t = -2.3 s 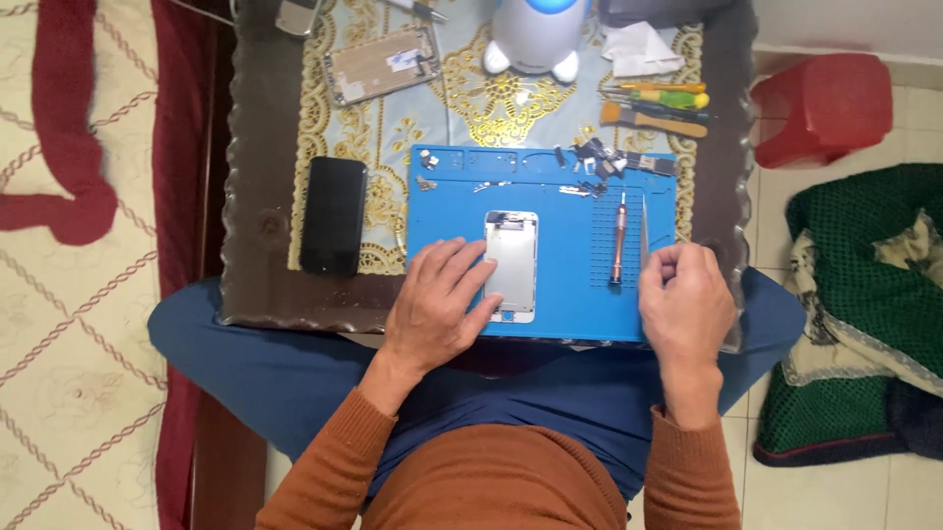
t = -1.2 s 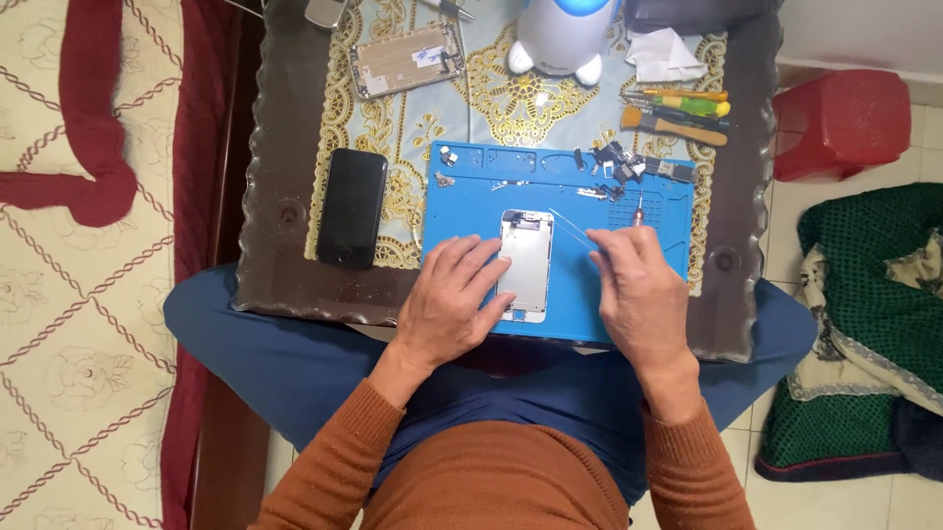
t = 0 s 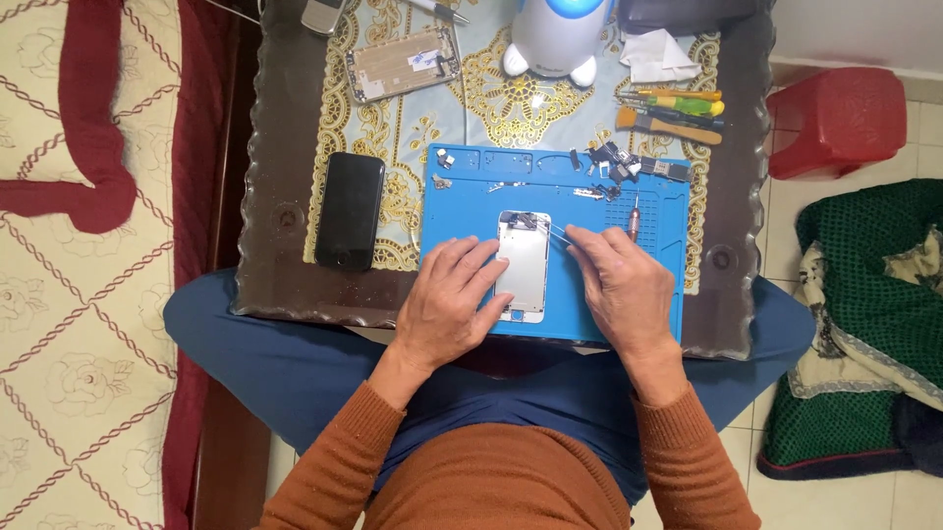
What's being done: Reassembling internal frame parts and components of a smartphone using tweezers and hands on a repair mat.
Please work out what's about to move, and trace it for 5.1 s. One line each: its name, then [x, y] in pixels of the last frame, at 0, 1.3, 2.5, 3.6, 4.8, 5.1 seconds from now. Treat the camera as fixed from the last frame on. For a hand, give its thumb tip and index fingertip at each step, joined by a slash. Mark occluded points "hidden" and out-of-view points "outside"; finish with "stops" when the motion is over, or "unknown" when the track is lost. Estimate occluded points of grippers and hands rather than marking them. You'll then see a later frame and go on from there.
metal tweezers: [575, 244] [572, 248] [547, 246] [551, 262] [490, 241] [494, 240]
small silver metal bracket: [528, 219] [528, 219] [528, 219] [512, 240] [449, 223] [439, 224]
left hand: [513, 293]/[509, 258] [514, 293]/[505, 259] [514, 293]/[509, 257] [510, 294]/[506, 267] [506, 285]/[499, 269] [496, 286]/[494, 274]
right hand: [573, 246]/[567, 235] [575, 255]/[574, 245] [556, 248]/[549, 247] [557, 267]/[549, 266] [493, 240]/[485, 240] [500, 243]/[497, 241]

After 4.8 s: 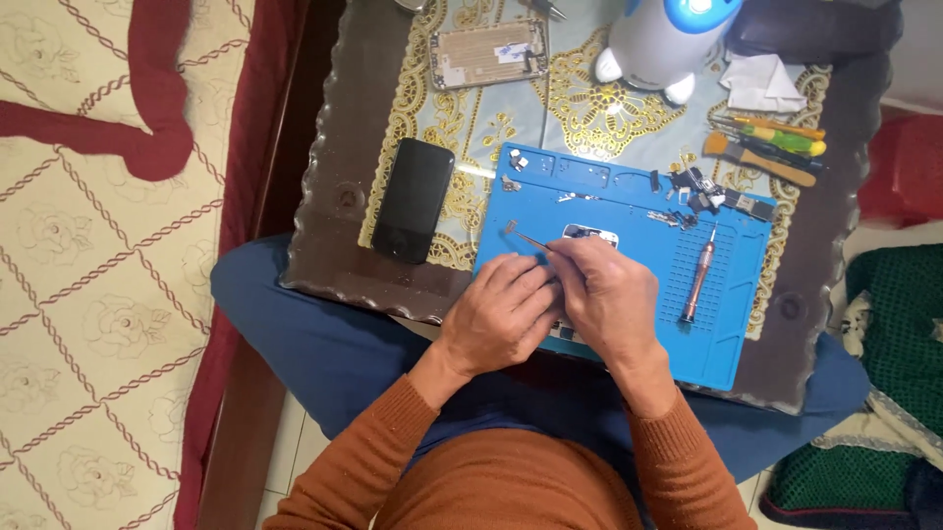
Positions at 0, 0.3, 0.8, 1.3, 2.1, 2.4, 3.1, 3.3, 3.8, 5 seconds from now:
metal tweezers: [553, 252] [558, 252] [602, 302] [626, 295] [604, 273] [600, 284] [624, 284] [626, 289] [620, 278] [611, 280]
left hand: [564, 303]/[559, 284] [554, 302]/[552, 288] [495, 243]/[487, 215] [498, 248]/[499, 226] [559, 279]/[556, 252] [559, 278]/[558, 250] [604, 345]/[606, 323] [680, 486]/[727, 480] [714, 494]/[778, 495] [563, 274]/[579, 239]
right hand: [555, 251]/[548, 250] [564, 258]/[561, 254] [610, 313]/[602, 300] [632, 301]/[628, 283] [613, 287]/[602, 268] [606, 293]/[597, 273] [631, 297]/[624, 269] [630, 298]/[624, 268] [617, 308]/[627, 267] [609, 306]/[616, 263]

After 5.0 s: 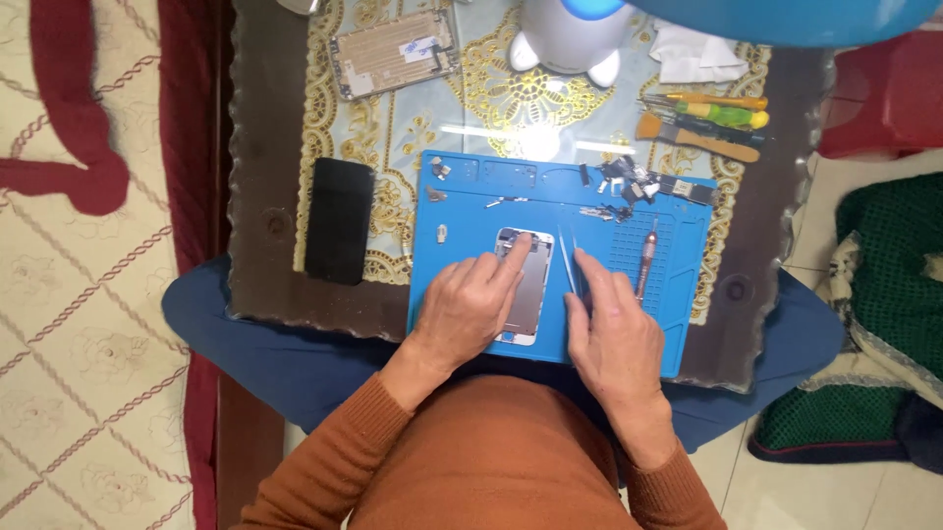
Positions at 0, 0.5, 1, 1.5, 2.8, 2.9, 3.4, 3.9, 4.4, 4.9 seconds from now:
small black earpiece speaker: [524, 240] [524, 240] [524, 240] [524, 240] [524, 240] [524, 240] [524, 240] [524, 240] [520, 243] [558, 258]
left hand: [519, 271]/[532, 233] [445, 270]/[441, 253] [417, 244]/[411, 226] [423, 259]/[419, 236] [516, 243]/[511, 229] [505, 235]/[511, 231] [502, 248]/[511, 244] [503, 245]/[511, 241] [506, 254]/[516, 242] [500, 247]/[511, 242]
right hand: [572, 298]/[577, 251] [574, 298]/[580, 252] [575, 298]/[579, 255] [575, 297]/[579, 253] [565, 301]/[579, 257] [566, 299]/[580, 258] [540, 268]/[541, 234] [535, 254]/[530, 241] [522, 273]/[513, 252] [561, 266]/[556, 251]

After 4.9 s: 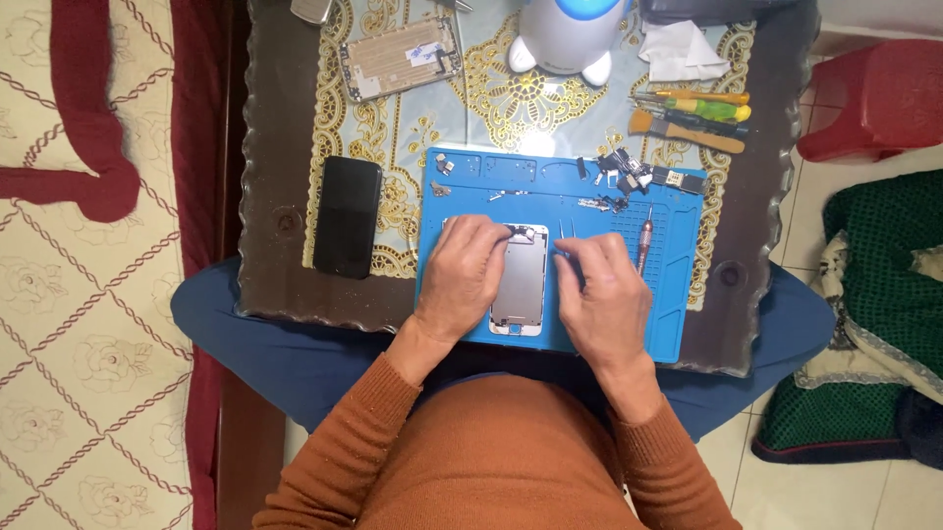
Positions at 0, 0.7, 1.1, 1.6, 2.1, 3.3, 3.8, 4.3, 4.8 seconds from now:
small black earpiece speaker: [558, 250] [547, 229] [566, 232] [560, 255] [507, 279] [444, 249] [439, 239] stops
left hand: [502, 241]/[513, 236] [502, 237]/[511, 231] [494, 233]/[503, 219] [491, 294]/[495, 288] [492, 299]/[494, 291] [474, 295]/[465, 306] [471, 294]/[470, 294] [483, 293]/[481, 283] [510, 239]/[512, 230]
right hand: [561, 259]/[556, 245] [552, 234]/[554, 231] [575, 239]/[573, 235] [568, 259]/[564, 256] [516, 282]/[516, 281] [456, 250]/[458, 249] [475, 260]/[468, 259] [579, 290]/[583, 282] [536, 258]/[543, 231]

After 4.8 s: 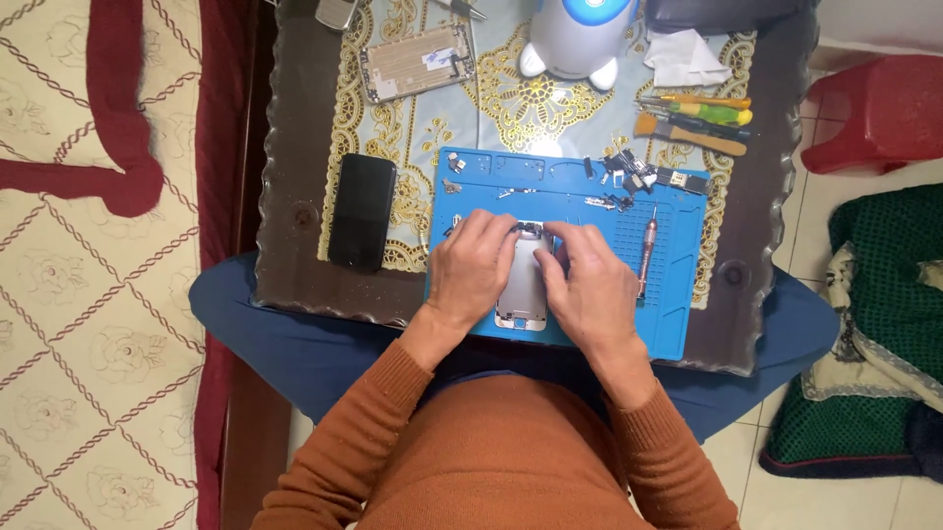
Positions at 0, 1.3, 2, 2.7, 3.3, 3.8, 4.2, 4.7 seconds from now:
left hand: [515, 233]/[517, 225] [531, 228]/[523, 222] [512, 228]/[515, 219] [514, 229]/[522, 217] [507, 222]/[511, 217] [505, 221]/[508, 216] [455, 274]/[460, 268] [467, 317]/[473, 292]
right hand: [540, 251]/[547, 226] [543, 263]/[546, 268] [546, 263]/[545, 266] [548, 264]/[545, 269] [548, 262]/[548, 249] [563, 266]/[565, 240] [572, 306]/[568, 298] [528, 330]/[523, 327]

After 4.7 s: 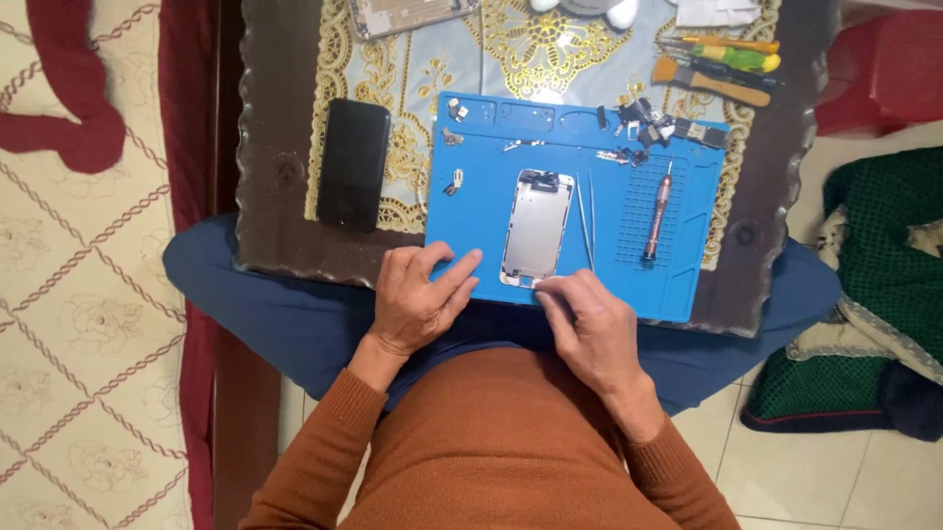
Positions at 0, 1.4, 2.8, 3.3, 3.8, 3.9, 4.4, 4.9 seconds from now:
metal tweezers: [586, 222] [586, 222] [586, 222] [597, 238] [611, 255] [616, 254] [577, 255] [535, 220]
left hand: [475, 278]/[481, 251] [474, 265]/[482, 248] [455, 210]/[452, 195] [451, 203]/[451, 193] [455, 209]/[453, 196] [451, 206]/[449, 195] [450, 197]/[446, 181] [455, 186]/[451, 182]
right hand: [538, 292]/[533, 288] [651, 246]/[660, 252] [588, 266]/[608, 255] [613, 278]/[625, 271] [597, 245]/[598, 229] [603, 243]/[602, 227] [563, 249]/[565, 237] [533, 218]/[526, 210]

